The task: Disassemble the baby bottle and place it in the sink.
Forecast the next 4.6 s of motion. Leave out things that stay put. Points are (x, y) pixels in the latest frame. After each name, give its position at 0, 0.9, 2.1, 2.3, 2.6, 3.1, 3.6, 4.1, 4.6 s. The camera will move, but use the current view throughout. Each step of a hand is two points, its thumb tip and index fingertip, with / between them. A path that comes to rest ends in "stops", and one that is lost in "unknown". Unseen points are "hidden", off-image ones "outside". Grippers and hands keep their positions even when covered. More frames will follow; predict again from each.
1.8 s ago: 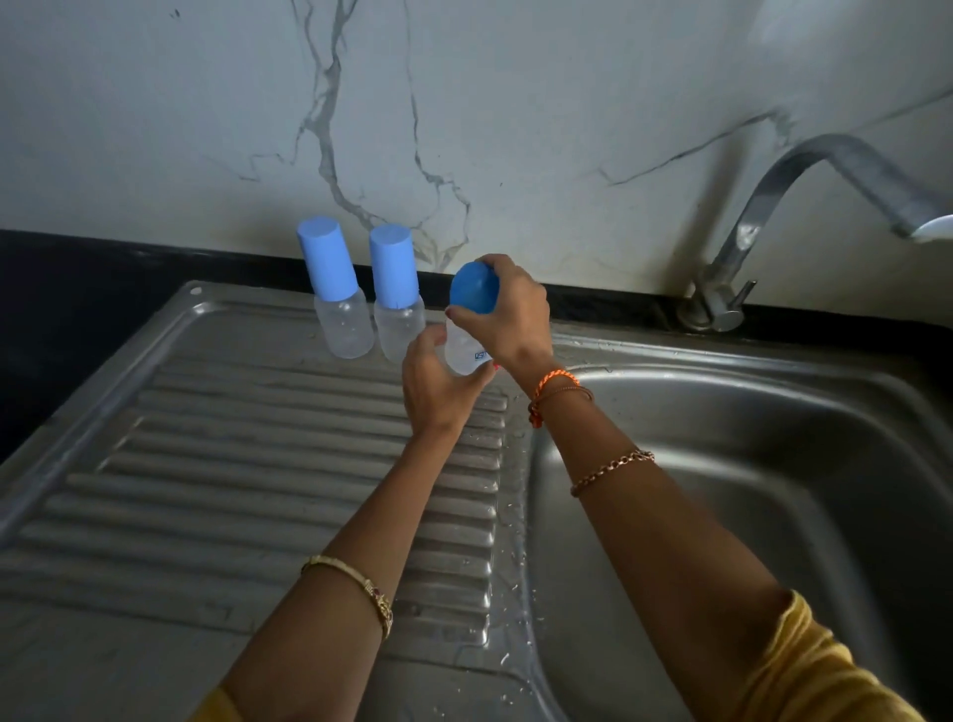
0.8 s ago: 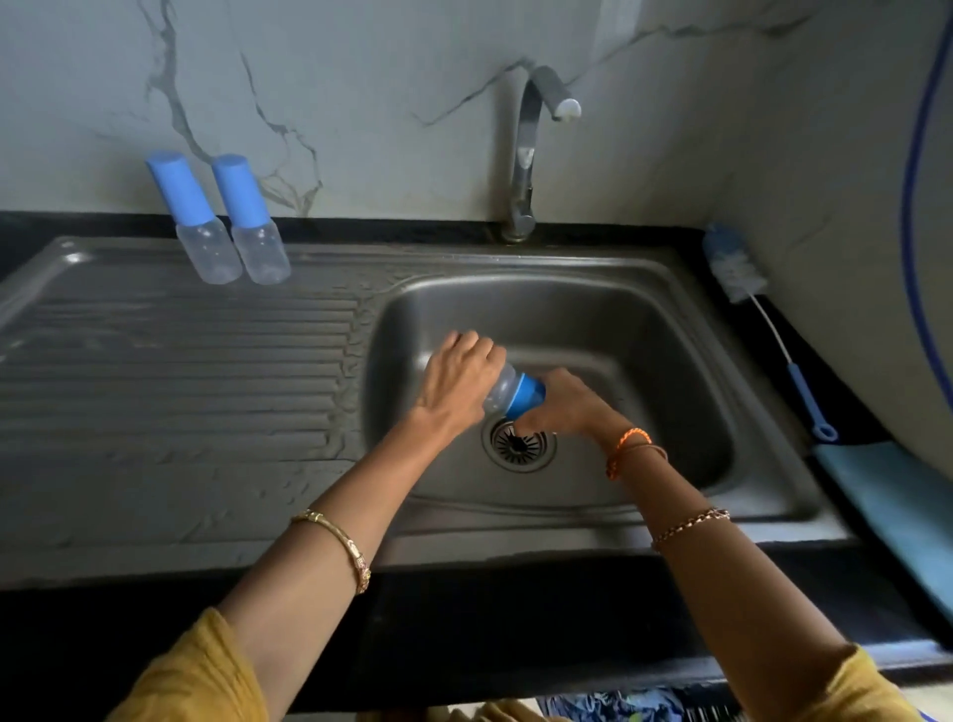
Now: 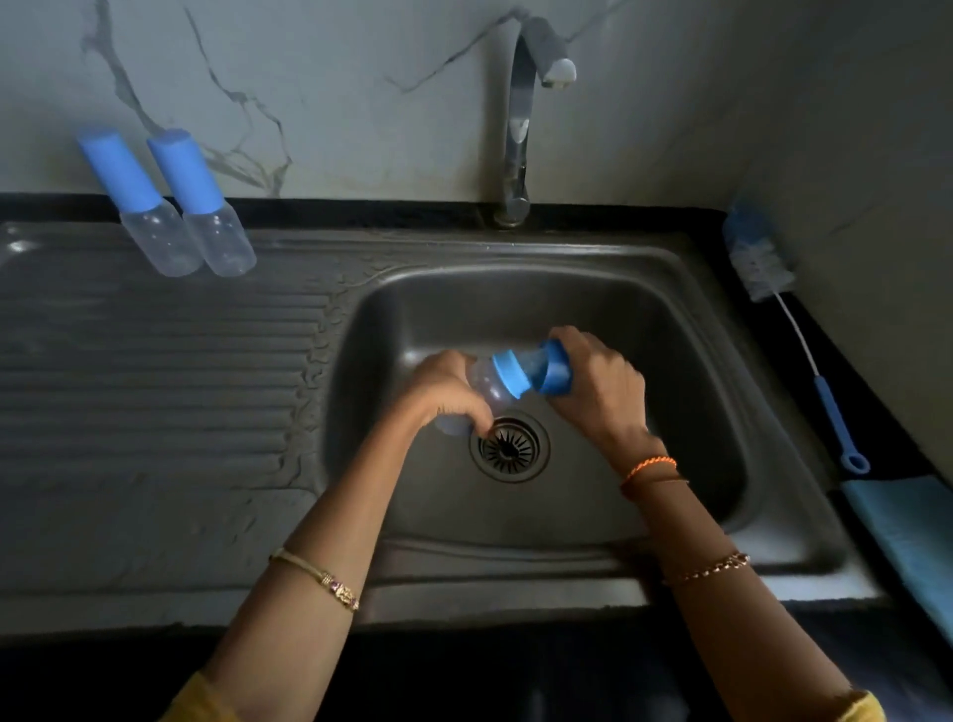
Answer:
clear baby bottle body with colorful print: (475, 389) (463, 415) (502, 402) (503, 402) (485, 424) (496, 391) (498, 362) (485, 375) (469, 423)
translucent dark blue bottle cap: (557, 368) (552, 479) (513, 450) stops
blue screw ring: (511, 374) (492, 414) (523, 402) (525, 403) (517, 407) (525, 400) (541, 365) (534, 370) (572, 399)
clear silicone nipple: (535, 368) (517, 411) hidden hidden hidden hidden hidden (559, 377) (555, 381)
left hand: (489, 432)/(484, 400) (482, 449)/(465, 397) (480, 408)/(482, 374) (483, 425)/(482, 392) (503, 465)/(491, 437) (481, 402)/(493, 352) (510, 398)/(474, 330) (458, 336)/(472, 375) (466, 395)/(444, 414)
right hand: (549, 383)/(550, 337) (560, 499)/(555, 454) (507, 421)/(516, 400) (514, 417)/(516, 387) (515, 405)/(502, 381) (524, 372)/(520, 413) (534, 385)/(529, 364) (523, 399)/(533, 349) (553, 415)/(567, 387)

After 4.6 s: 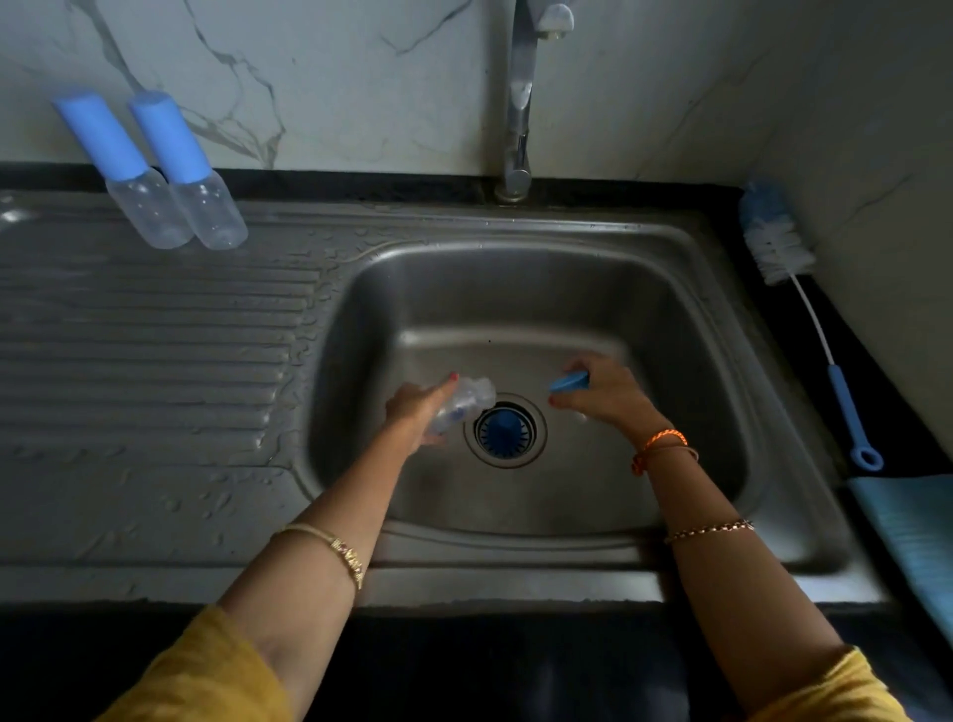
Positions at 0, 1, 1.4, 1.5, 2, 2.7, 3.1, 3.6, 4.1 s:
clear baby bottle body with colorful print: (459, 403) (450, 448) stops
blue screw ring: (569, 383) (524, 352) (509, 338) (510, 342) (516, 337) (500, 341) (532, 338) (544, 380) (562, 477)
clear silicone nipple: (549, 362) (542, 370) (515, 346) (516, 347) (521, 345) (506, 347) (501, 357) (495, 369) (494, 503)
left hand: (459, 375)/(437, 394) (503, 350)/(514, 342) (491, 334)/(499, 331) (495, 336)/(502, 333) (515, 337)/(514, 329) (509, 333)/(506, 328) (513, 321)/(517, 318) (504, 360)/(499, 350) (508, 498)/(508, 484)
right hand: (548, 399)/(565, 370) (529, 325)/(519, 360) (523, 339)/(504, 338) (519, 341)/(506, 336) (519, 335)/(514, 323) (511, 339)/(492, 321) (538, 342)/(523, 318) (523, 394)/(519, 353) (553, 470)/(572, 447)

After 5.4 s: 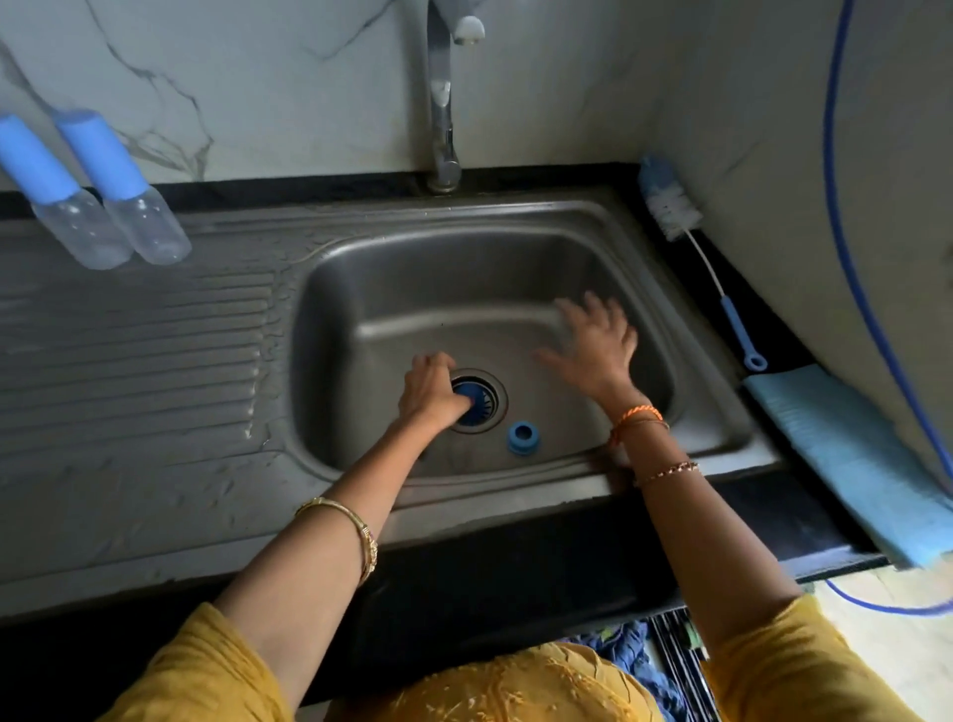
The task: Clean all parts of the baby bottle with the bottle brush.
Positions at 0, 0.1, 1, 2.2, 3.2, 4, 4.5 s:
clear baby bottle body with colorful print: hidden hidden (444, 403) (255, 220) (259, 213) (258, 197) (263, 201)
blue and white bottle brush: (700, 253) (700, 253) (684, 224) (521, 288) (437, 289) stops
left hand: (468, 397)/(452, 361) (466, 397)/(450, 360) (436, 426)/(406, 393) (228, 184)/(243, 206) (239, 185)/(253, 193) (243, 152)/(252, 166) (254, 178)/(280, 202)
right hand: (535, 351)/(558, 297) (598, 308)/(621, 281) (704, 306)/(705, 281) (587, 314)/(592, 330) (511, 335)/(505, 320) (506, 336)/(512, 332) (500, 337)/(508, 356)

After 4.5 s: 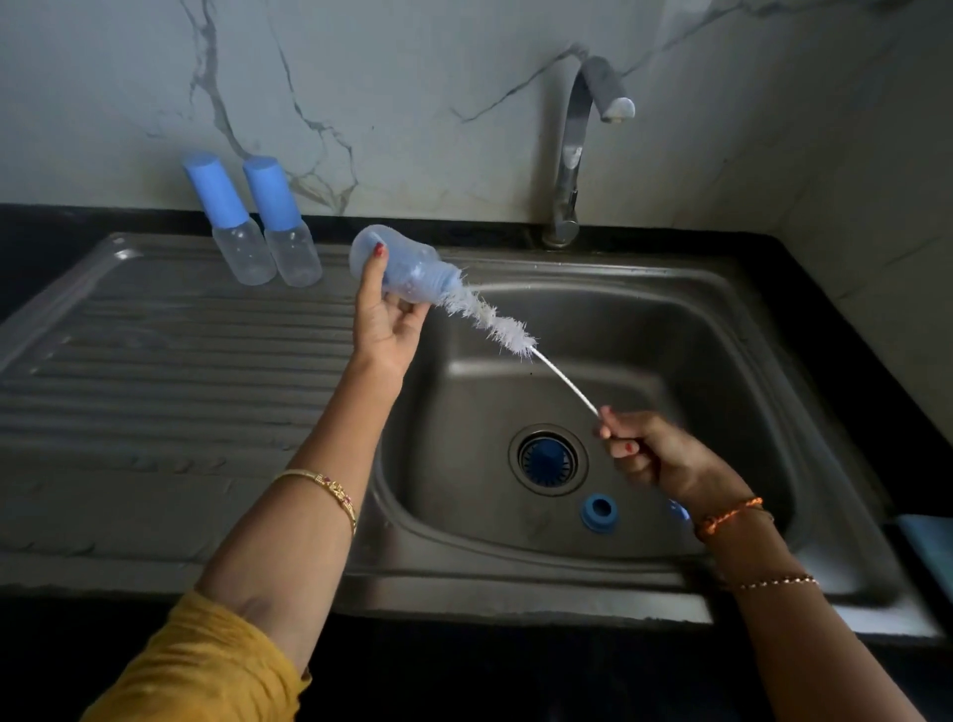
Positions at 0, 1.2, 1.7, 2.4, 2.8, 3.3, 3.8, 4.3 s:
clear baby bottle body with colorful print: (404, 265) (406, 280) (390, 279) (403, 272) (400, 260) (387, 265) (399, 260) (413, 251)
blue and white bottle brush: (538, 354) (548, 348) (517, 365) (544, 352) (523, 365) (523, 353) (533, 353) (546, 365)
left hand: (394, 234)/(407, 248) (410, 254)/(406, 274) (394, 248)/(400, 256) (402, 234)/(415, 254) (409, 220)/(429, 229) (391, 238)/(406, 251) (398, 230)/(413, 238) (422, 227)/(423, 218)
right hand: (596, 409)/(603, 432) (623, 384)/(624, 386) (583, 421)/(587, 424) (618, 395)/(625, 410) (590, 414)/(608, 444) (602, 392)/(599, 400) (598, 407)/(592, 419) (595, 423)/(609, 447)

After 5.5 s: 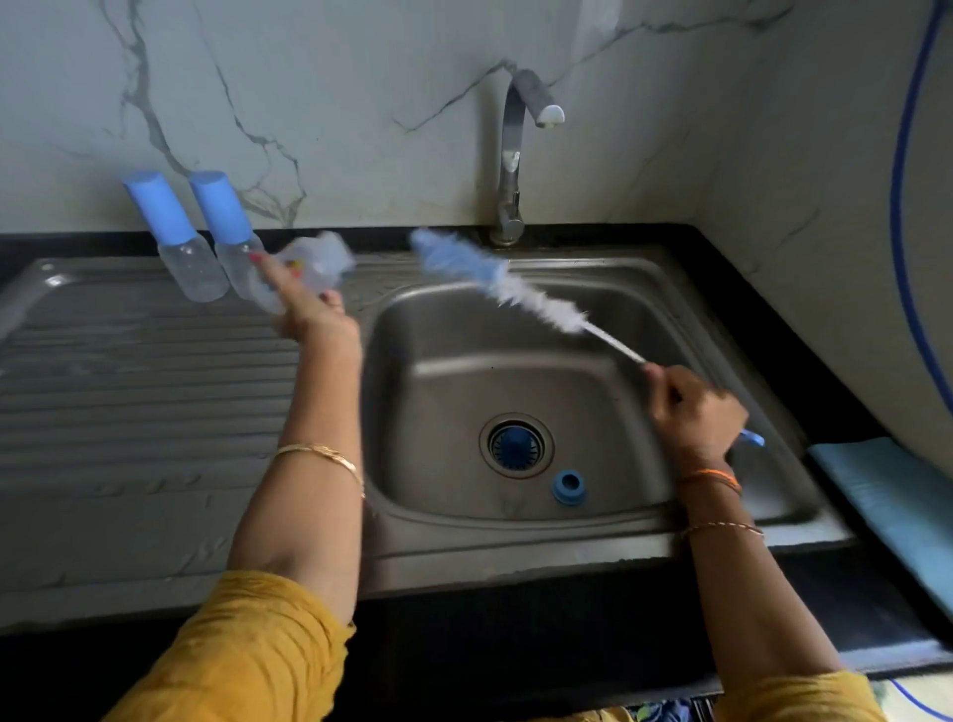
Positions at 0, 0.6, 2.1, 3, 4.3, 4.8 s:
clear baby bottle body with colorful print: (305, 268) (438, 327) (483, 470) stops
blue screw ring: (569, 487) (569, 487) (575, 486) (414, 254) stops
blue and white bottle brush: (587, 326) (580, 331) (604, 379) (580, 325) (550, 329) (539, 328)
left hand: (271, 242)/(291, 261) (455, 333)/(435, 318) (564, 496)/(581, 469) (395, 244)/(410, 246) (394, 249)/(403, 231) (391, 228)/(394, 217)
right hand: (651, 361)/(658, 389) (631, 360)/(641, 388) (649, 388)/(654, 400) (637, 348)/(649, 375) (617, 360)/(610, 366) (607, 359)/(605, 361)

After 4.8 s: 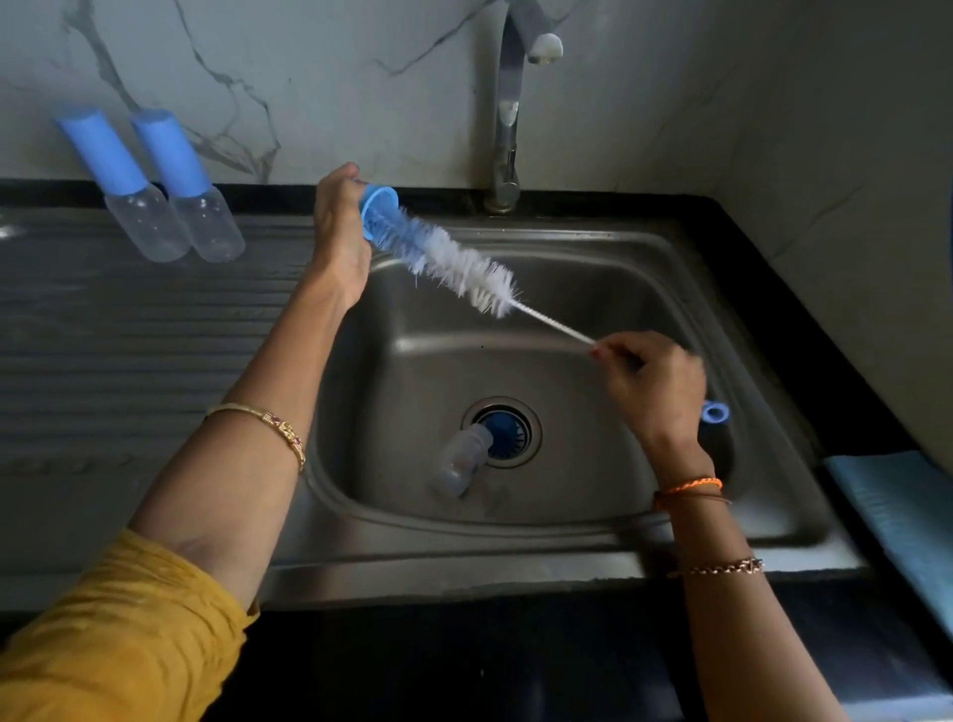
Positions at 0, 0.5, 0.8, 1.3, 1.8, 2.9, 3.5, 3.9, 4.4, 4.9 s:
blue screw ring: (378, 214) (409, 227) (400, 223) (387, 222) (401, 231) (383, 242) (365, 254) (433, 341) (412, 378) (393, 410)
blue and white bottle brush: (524, 308) (544, 316) (548, 299) (551, 301) (555, 310) (557, 320) (610, 333) (579, 318) (561, 352) (566, 349)
left hand: (360, 185)/(364, 172) (389, 197)/(398, 195) (378, 192)/(392, 195) (366, 191)/(393, 195) (379, 199)/(405, 201) (399, 210)/(402, 227) (352, 225)/(360, 241) (457, 340)/(449, 345) (420, 404)/(416, 412) (470, 392)/(476, 369)
right hand: (599, 347)/(597, 349) (602, 356)/(598, 382) (617, 338)/(608, 358) (627, 335)/(626, 342) (634, 333)/(639, 342) (621, 349)/(630, 392) (657, 377)/(680, 415) (611, 350)/(613, 387) (601, 369)/(604, 392) (605, 370)/(606, 395)

